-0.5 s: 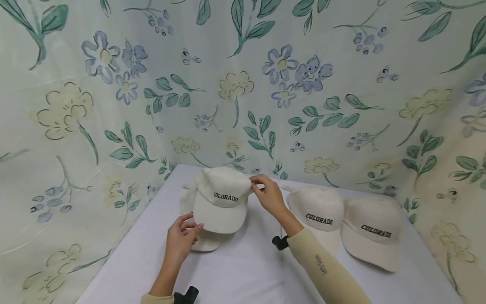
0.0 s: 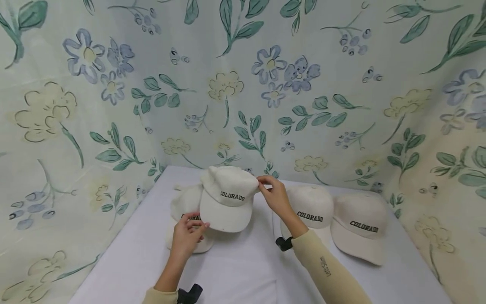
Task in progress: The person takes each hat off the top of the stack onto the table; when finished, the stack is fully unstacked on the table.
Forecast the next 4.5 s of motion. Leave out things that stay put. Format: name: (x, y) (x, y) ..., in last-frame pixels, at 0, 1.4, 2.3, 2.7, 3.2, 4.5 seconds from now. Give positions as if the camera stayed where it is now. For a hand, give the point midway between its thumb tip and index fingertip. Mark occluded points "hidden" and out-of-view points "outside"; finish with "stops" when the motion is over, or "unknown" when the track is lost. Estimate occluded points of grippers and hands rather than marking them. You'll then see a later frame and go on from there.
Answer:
white Colorado baseball cap: (229, 198) (248, 203) (248, 207) (250, 209) (250, 211) (250, 207)
left hand: (208, 219) (227, 223) (228, 228) (230, 229) (230, 229) (173, 226)
right hand: (260, 182) (278, 188) (276, 193) (278, 196) (278, 199) (248, 175)

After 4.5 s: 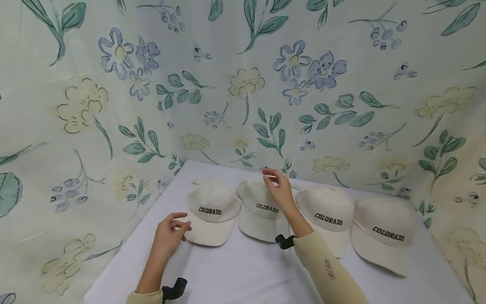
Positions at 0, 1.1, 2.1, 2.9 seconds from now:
cream Colorado baseball cap: (211, 213) (211, 212) (208, 206) (212, 197)
left hand: (191, 219) (185, 233) (184, 227) (190, 215)
right hand: (266, 173) (236, 200) (233, 194) (237, 186)

